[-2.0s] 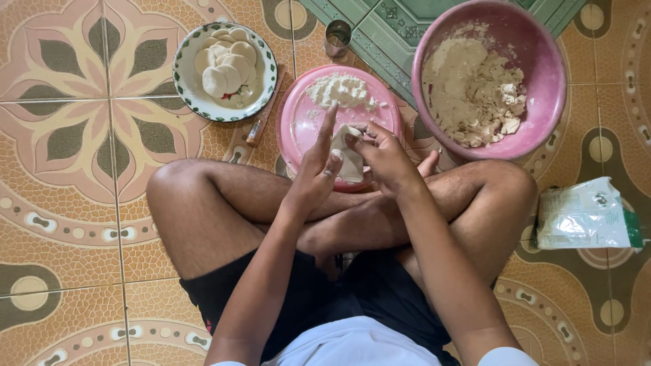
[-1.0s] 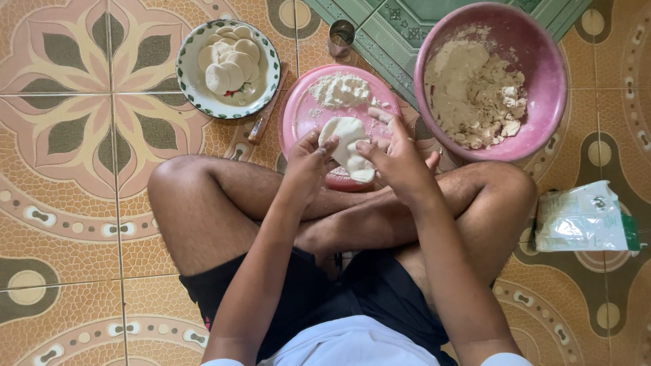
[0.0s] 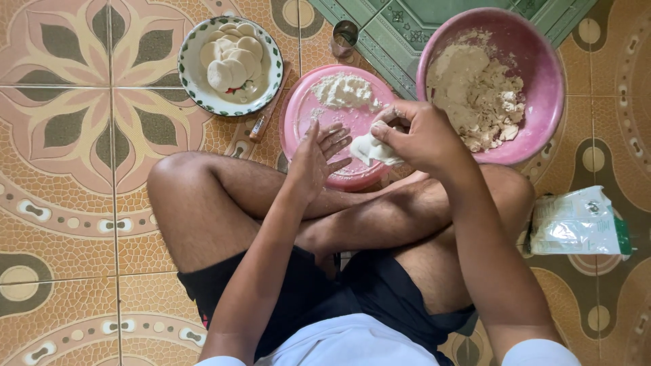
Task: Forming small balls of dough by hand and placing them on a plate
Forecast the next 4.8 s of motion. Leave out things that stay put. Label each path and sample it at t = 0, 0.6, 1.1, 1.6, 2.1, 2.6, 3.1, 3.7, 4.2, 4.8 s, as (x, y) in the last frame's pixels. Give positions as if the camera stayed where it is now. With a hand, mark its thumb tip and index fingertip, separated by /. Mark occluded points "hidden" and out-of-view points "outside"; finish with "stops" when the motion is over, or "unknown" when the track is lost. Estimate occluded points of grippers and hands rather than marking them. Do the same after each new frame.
white dough piece: (372, 148) (354, 132) (359, 153) (356, 143) (348, 143) (350, 145) (352, 143) (358, 143) (361, 150) (364, 151)
small white dough scrap: hidden (379, 178) (379, 178) (379, 178) (380, 185) (377, 190) (380, 192) (367, 165) hidden hidden
left hand: (313, 119)/(340, 124) (346, 141)/(349, 135) (354, 149)/(354, 144) (343, 142)/(342, 131) (338, 136)/(335, 133) (339, 138)/(337, 136) (342, 135)/(340, 133) (339, 132)/(347, 135) (343, 131)/(353, 132) (343, 137)/(351, 137)
right hand: (377, 136)/(373, 130) (354, 114)/(355, 107) (376, 150)/(373, 109) (383, 142)/(395, 93) (389, 188)/(383, 175) (384, 185)/(387, 189) (388, 188)/(388, 188) (387, 165)/(386, 154) (373, 145)/(373, 134) (370, 135)/(373, 137)

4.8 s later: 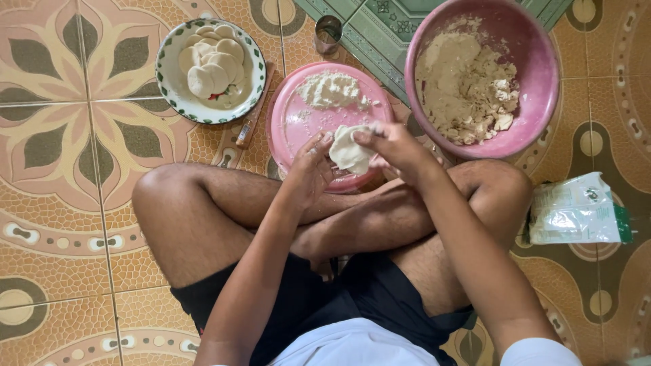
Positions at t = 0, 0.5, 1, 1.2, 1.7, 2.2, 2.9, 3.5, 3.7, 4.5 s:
white dough piece: (351, 148) (350, 139) (329, 142) (329, 137) (332, 142) (344, 142) (351, 142) (329, 143) stops
left hand: (329, 136)/(337, 136) (292, 125)/(323, 126) (302, 136)/(329, 131) (325, 147)/(324, 128) (334, 148)/(330, 131) (331, 146)/(333, 124) (319, 153)/(348, 124) (324, 146)/(320, 140) (324, 152)/(320, 142) (320, 143)/(321, 132)
right hand: (355, 133)/(359, 133) (352, 141)/(359, 139) (327, 160)/(332, 156) (334, 148)/(341, 146) (339, 140)/(332, 139) (346, 137)/(342, 136) (351, 138)/(349, 135) (328, 148)/(336, 138) (338, 145)/(338, 144) (335, 143)/(336, 144)

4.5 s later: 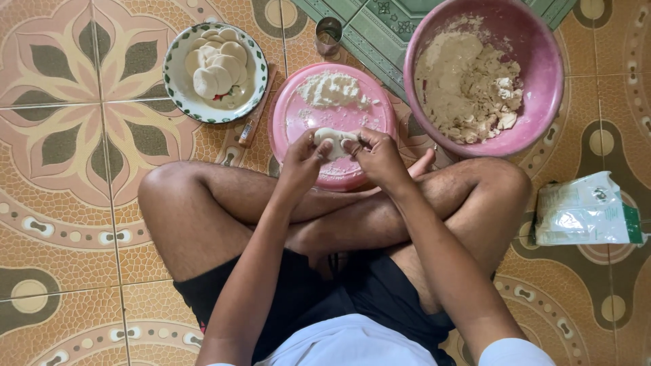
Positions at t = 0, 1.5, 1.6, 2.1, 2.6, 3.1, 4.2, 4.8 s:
right hand: (343, 142)/(344, 143) (348, 142)/(351, 129) (345, 146)/(349, 128) (341, 147)/(345, 150) (340, 147)/(343, 139) (338, 153)/(343, 148) (340, 149)/(344, 137) (345, 136)/(349, 117)

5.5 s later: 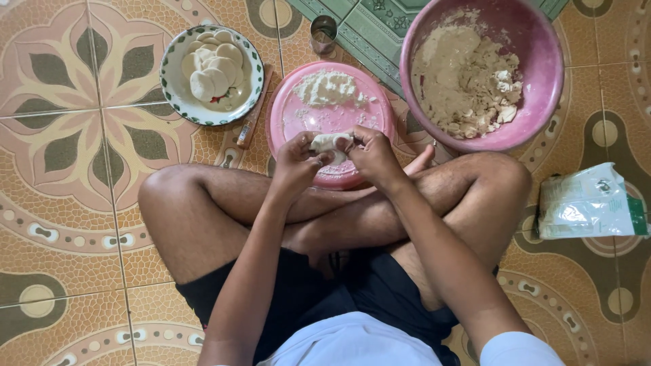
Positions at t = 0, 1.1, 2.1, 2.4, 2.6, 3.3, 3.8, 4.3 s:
white dough piece: (332, 145) (374, 158) (375, 151) (366, 134) (369, 134) (378, 146) (383, 140) (376, 135)
left hand: (332, 155)/(325, 137) (330, 139)/(325, 119) (329, 146)/(330, 139) (313, 134)/(320, 141) (301, 131)/(312, 144) (327, 142)/(327, 143) (349, 157)/(358, 148) (340, 147)/(339, 132)
right hand: (338, 142)/(339, 147) (399, 99)/(382, 142) (381, 100)/(377, 139) (389, 99)/(358, 109) (376, 104)/(359, 112) (398, 98)/(376, 131) (402, 100)/(384, 123) (387, 96)/(370, 110)

